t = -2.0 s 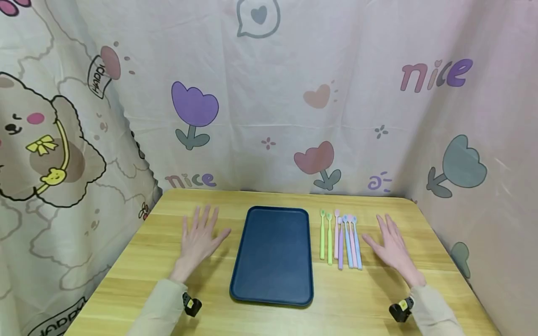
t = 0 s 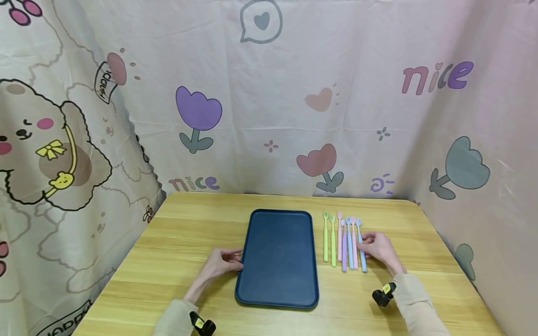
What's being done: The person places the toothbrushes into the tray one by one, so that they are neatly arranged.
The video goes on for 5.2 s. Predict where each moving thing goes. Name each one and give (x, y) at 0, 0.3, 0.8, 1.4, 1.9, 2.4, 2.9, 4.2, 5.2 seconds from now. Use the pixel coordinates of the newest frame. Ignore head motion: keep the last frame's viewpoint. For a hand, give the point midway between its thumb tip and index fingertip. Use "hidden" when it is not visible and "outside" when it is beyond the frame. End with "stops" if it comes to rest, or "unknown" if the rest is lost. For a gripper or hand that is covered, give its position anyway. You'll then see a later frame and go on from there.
light blue toothbrush: (361, 245) (361, 246) (363, 245) (349, 239) (316, 238) (287, 240) (269, 244) (261, 246) (257, 246)
right hand: (357, 246) (358, 245) (360, 244) (343, 238) (311, 239) (281, 241) (262, 245) (254, 250) (251, 249)

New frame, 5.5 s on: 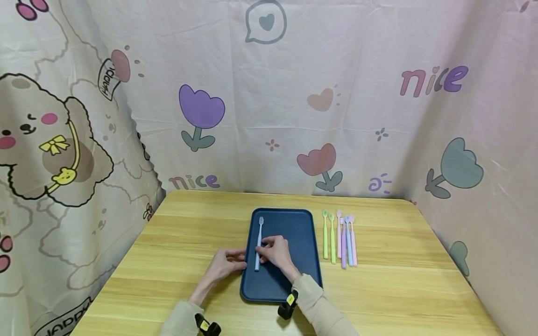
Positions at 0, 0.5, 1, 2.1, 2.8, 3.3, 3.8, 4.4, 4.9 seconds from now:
right hand: (251, 247) (252, 247) (251, 247) (280, 245) (344, 244) (355, 245) stops

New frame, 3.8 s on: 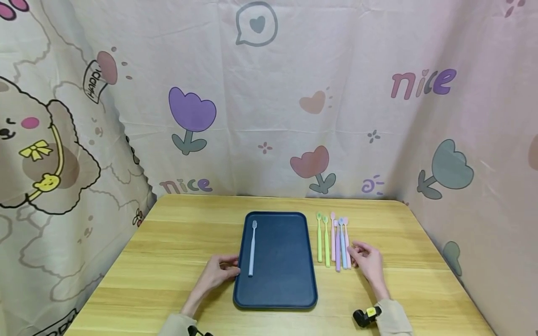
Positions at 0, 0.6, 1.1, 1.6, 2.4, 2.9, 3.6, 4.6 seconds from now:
pink toothbrush: (347, 245) (349, 247) (349, 249) (350, 249) (350, 250) (352, 249) (348, 242) (308, 236)
right hand: (347, 248) (347, 250) (347, 250) (345, 252) (346, 253) (348, 253) (343, 245) (301, 239)

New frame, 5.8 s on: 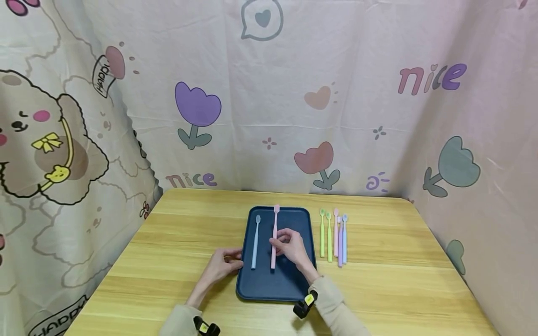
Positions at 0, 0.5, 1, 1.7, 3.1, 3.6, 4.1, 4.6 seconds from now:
pink toothbrush: (275, 238) (270, 238) (268, 238) (266, 240) (265, 241) stops
right hand: (266, 240) (262, 241) (259, 242) stops

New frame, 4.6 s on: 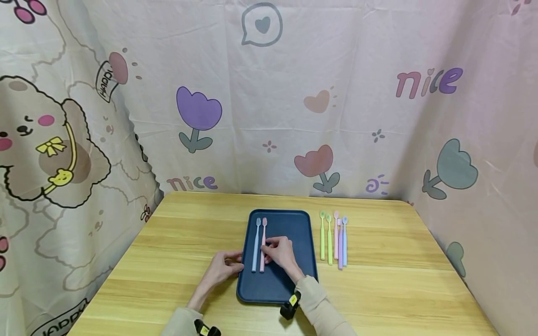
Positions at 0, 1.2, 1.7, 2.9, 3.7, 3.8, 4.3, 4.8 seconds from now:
right hand: (256, 246) (256, 246) (257, 245) (277, 240) (343, 241) (345, 242) stops

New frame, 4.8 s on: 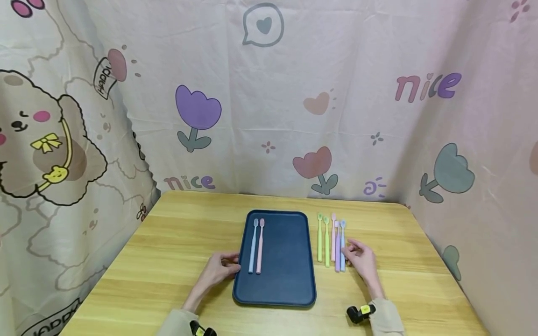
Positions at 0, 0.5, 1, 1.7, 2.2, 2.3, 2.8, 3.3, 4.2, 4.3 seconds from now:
light blue toothbrush: (343, 246) (344, 249) (345, 249) (345, 250) (345, 248) (345, 248) (346, 246) (335, 240) (298, 240) (295, 240)
right hand: (342, 247) (341, 247) (341, 248) (341, 250) (341, 251) (342, 251) (342, 248) (330, 242) (292, 241) (289, 241)

